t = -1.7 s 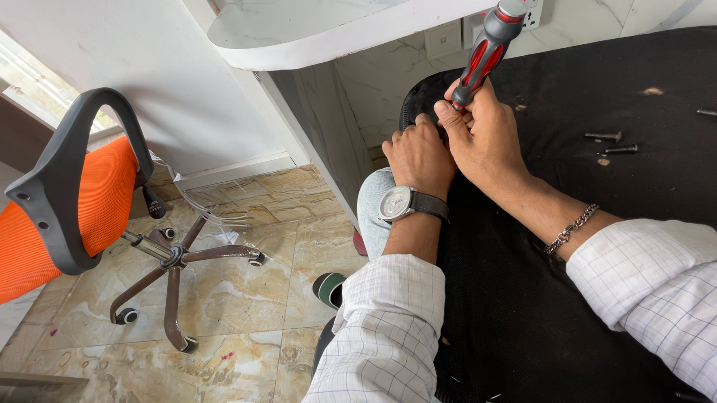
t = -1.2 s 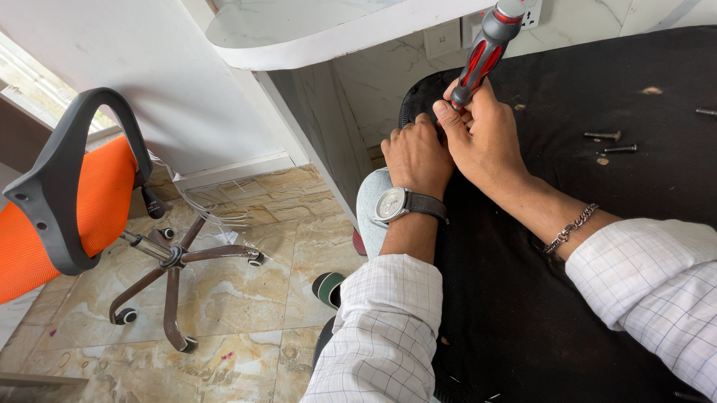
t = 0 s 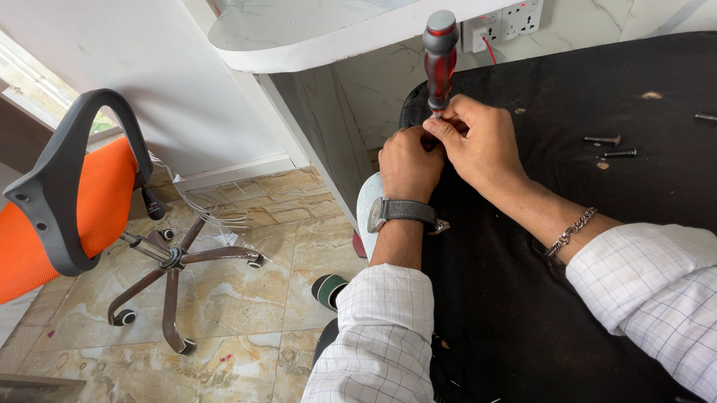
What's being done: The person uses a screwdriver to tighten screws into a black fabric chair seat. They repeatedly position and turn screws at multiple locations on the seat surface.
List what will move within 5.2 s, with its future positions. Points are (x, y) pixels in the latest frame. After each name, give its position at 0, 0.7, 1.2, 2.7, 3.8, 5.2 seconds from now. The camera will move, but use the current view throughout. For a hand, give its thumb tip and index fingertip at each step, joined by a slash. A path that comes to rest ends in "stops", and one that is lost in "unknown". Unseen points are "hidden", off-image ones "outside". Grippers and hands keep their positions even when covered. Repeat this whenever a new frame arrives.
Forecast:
red and grey screwdriver: (439, 76) (458, 62) (456, 64) (460, 69) (465, 66) (456, 65)
right hand: (428, 121)/(434, 121) (440, 111)/(431, 113) (437, 116)/(435, 118) (439, 114)/(438, 117) (436, 120)/(444, 123) (436, 120)/(433, 119)

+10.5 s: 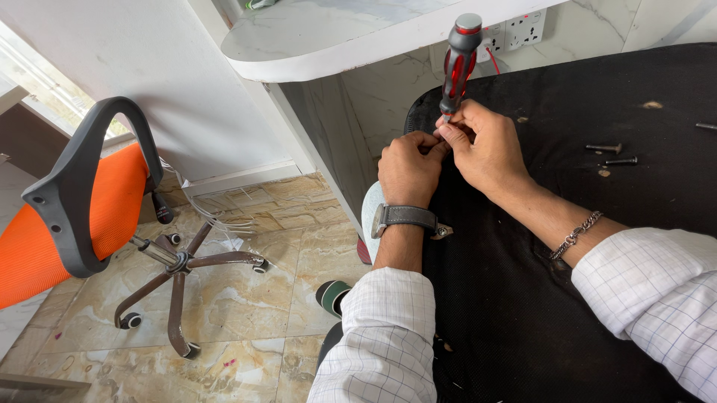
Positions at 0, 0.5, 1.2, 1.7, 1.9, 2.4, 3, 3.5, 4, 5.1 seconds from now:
red and grey screwdriver: (457, 76) (461, 73) (447, 75) (462, 69) (460, 72) (464, 70) (466, 80) (469, 79) (468, 76) (456, 96)
left hand: (448, 141)/(437, 143) (447, 142)/(437, 143) (444, 140)/(435, 139) (444, 140)/(437, 141) (447, 140)/(437, 141) (446, 141)/(437, 140) (443, 144)/(436, 141) (445, 142)/(436, 142) (446, 140)/(436, 142) (417, 163)/(391, 164)
right hand: (441, 126)/(441, 125) (441, 125)/(441, 124) (439, 127)/(437, 125) (443, 127)/(444, 121) (443, 124)/(442, 120) (443, 122)/(444, 120) (435, 128)/(441, 128) (436, 124)/(438, 124) (438, 121)/(435, 119) (424, 133)/(425, 136)

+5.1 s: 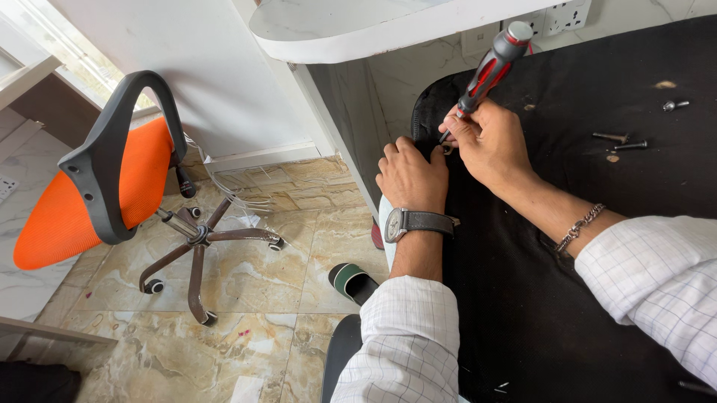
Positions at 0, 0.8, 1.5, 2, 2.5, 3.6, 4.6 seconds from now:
red and grey screwdriver: (485, 81) (490, 78) (521, 75) (528, 82) (518, 59) (493, 97) (507, 93)
left hand: (439, 149)/(413, 149) (421, 150)/(388, 161) (436, 151)/(403, 161) (447, 156)/(414, 197) (437, 164)/(405, 208) (454, 148)/(449, 151) (469, 139)/(458, 145)
right hand: (449, 118)/(450, 122) (435, 114)/(437, 118) (467, 108)/(466, 114) (473, 110)/(471, 116) (467, 108)/(473, 113) (457, 131)/(465, 110) (470, 131)/(469, 120)

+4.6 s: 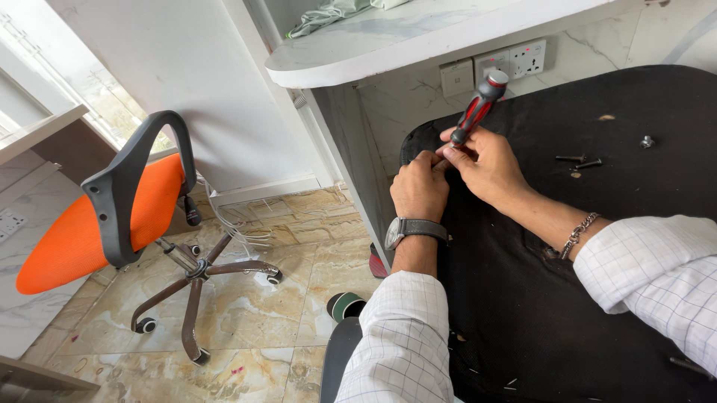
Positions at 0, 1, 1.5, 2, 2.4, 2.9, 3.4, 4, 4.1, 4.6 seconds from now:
red and grey screwdriver: (473, 116) (430, 112) (427, 111) (432, 102) (424, 109) (413, 115) (429, 105) (423, 110) (416, 112) (428, 106)
left hand: (446, 157)/(437, 164) (432, 169)/(411, 148) (429, 167)/(422, 162) (435, 144)/(416, 131) (429, 119)/(430, 127) (420, 135)/(416, 140) (431, 146)/(428, 147) (432, 152)/(429, 152) (429, 151)/(427, 151) (433, 147)/(430, 147)
right hand: (445, 149)/(444, 140) (430, 162)/(438, 166) (428, 163)/(432, 165) (431, 164)/(434, 162) (426, 170)/(428, 174) (420, 167)/(420, 164) (432, 160)/(431, 164) (427, 168)/(428, 170) (426, 162)/(427, 172) (429, 162)/(430, 165)

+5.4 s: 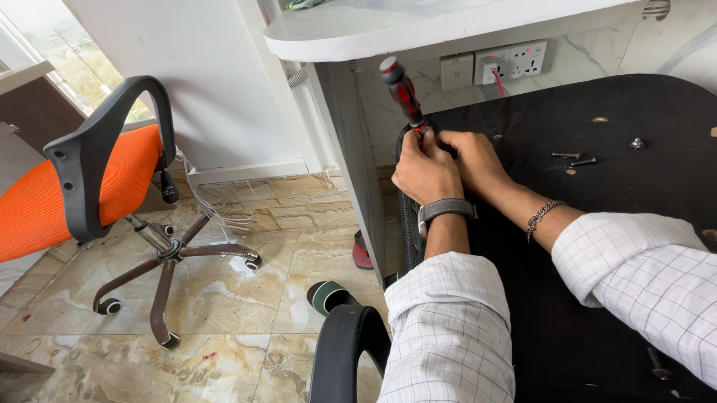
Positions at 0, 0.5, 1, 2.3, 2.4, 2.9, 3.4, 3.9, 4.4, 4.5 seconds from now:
red and grey screwdriver: (408, 101) (414, 95) (408, 98) (424, 99) (422, 100) (425, 97) (455, 96) (458, 113) (471, 102) (472, 98)
left hand: (427, 130)/(427, 133) (430, 134)/(423, 134) (432, 130)/(428, 138) (435, 131)/(429, 135) (436, 132)/(430, 138) (434, 136)/(442, 139) (441, 146)/(436, 145) (437, 147)/(433, 150) (457, 145)/(452, 149) (466, 145)/(461, 148)
right hand: (431, 151)/(436, 157) (432, 159)/(434, 163) (432, 164)/(434, 163) (433, 165)/(438, 162) (433, 165)/(438, 160) (455, 136)/(450, 128) (441, 123)/(456, 110) (434, 144)/(443, 123) (448, 135)/(463, 120) (455, 137)/(464, 127)

